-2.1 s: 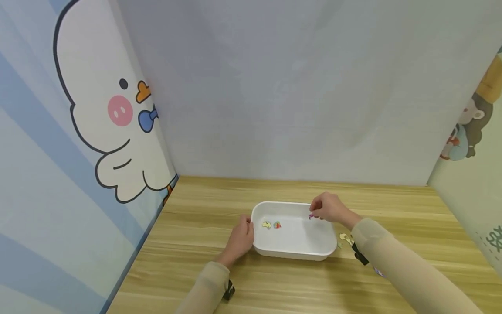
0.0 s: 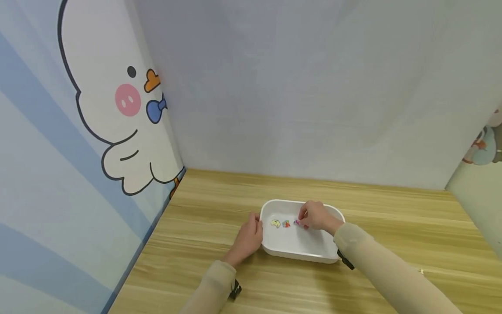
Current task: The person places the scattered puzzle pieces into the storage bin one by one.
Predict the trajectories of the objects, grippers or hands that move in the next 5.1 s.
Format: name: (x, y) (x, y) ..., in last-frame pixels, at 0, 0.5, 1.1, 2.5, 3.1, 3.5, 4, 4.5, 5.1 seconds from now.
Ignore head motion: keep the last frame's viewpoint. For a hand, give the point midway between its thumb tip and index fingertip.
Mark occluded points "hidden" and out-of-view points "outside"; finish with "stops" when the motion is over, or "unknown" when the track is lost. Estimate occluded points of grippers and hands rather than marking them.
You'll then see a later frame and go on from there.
right hand: (294, 218) (293, 219) (294, 220) (324, 208) (341, 214) (345, 224) (347, 236) stops

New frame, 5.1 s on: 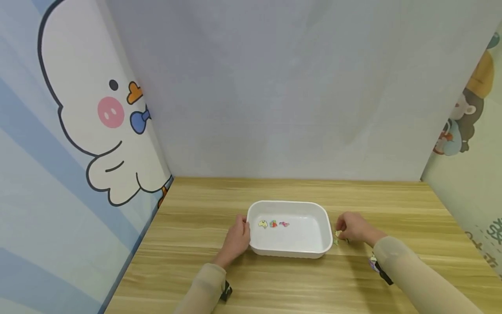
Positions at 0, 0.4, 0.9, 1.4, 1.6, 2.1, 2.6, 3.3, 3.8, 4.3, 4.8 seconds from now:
larger yellow puzzle piece: (340, 234) (340, 233) (340, 233) (343, 230) (344, 226) (338, 217) (327, 212) (315, 212) (305, 214) (298, 220) (298, 222)
right hand: (330, 230) (329, 230) (330, 228) (333, 222) (334, 219) (330, 210) (321, 204) (308, 205) (298, 209) (293, 215) (294, 215)

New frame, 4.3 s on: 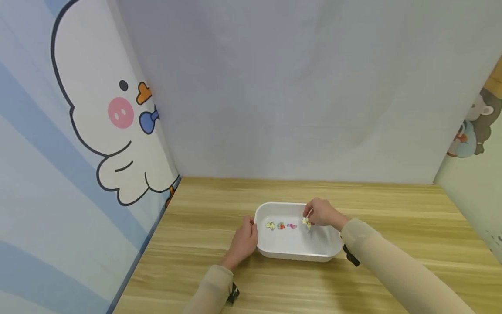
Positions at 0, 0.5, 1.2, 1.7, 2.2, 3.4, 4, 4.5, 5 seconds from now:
right hand: (302, 217) (302, 217) (300, 220) (299, 221) (299, 220) (307, 211) (319, 204) (337, 207) (348, 221)

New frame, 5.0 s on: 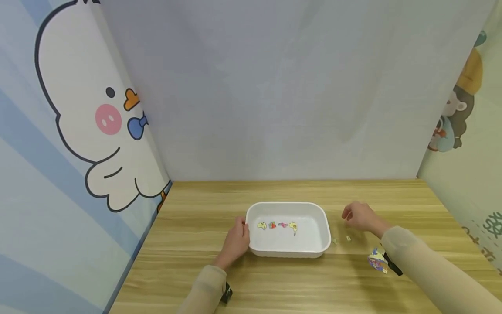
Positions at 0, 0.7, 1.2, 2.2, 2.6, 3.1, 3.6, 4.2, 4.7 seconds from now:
tiny yellow puzzle piece: (348, 238) (348, 238) (347, 237) (347, 237) (345, 233) (341, 222) (337, 218) (326, 212) (313, 213)
right hand: (337, 218) (340, 233) (340, 234) (339, 233) (338, 229) (334, 219) (329, 214) (319, 208) (306, 208)

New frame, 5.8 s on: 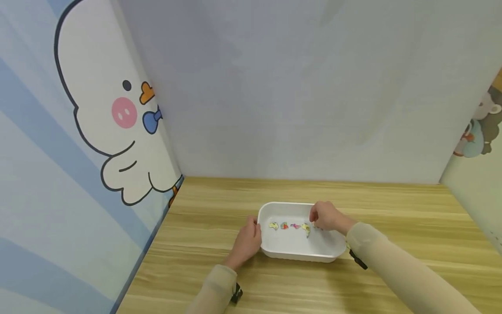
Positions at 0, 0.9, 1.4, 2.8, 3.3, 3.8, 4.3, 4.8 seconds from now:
right hand: (307, 219) (309, 222) (306, 219) (321, 209) (331, 208) (342, 219) (343, 237) (342, 241)

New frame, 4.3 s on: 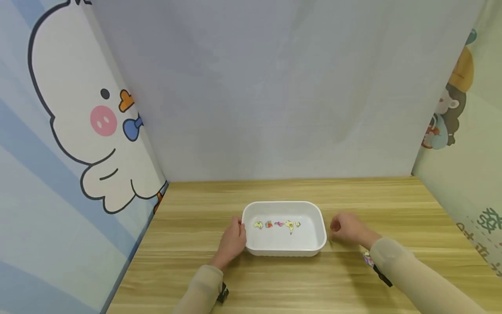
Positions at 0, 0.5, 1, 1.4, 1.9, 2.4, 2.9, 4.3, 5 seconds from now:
tiny green puzzle piece: (330, 239) (330, 239) (330, 238) (330, 238) (330, 237) (330, 221) (323, 213) hidden hidden
right hand: (323, 229) (322, 234) (323, 235) (323, 234) (325, 233) (323, 217) (317, 208) (297, 216) (294, 215)

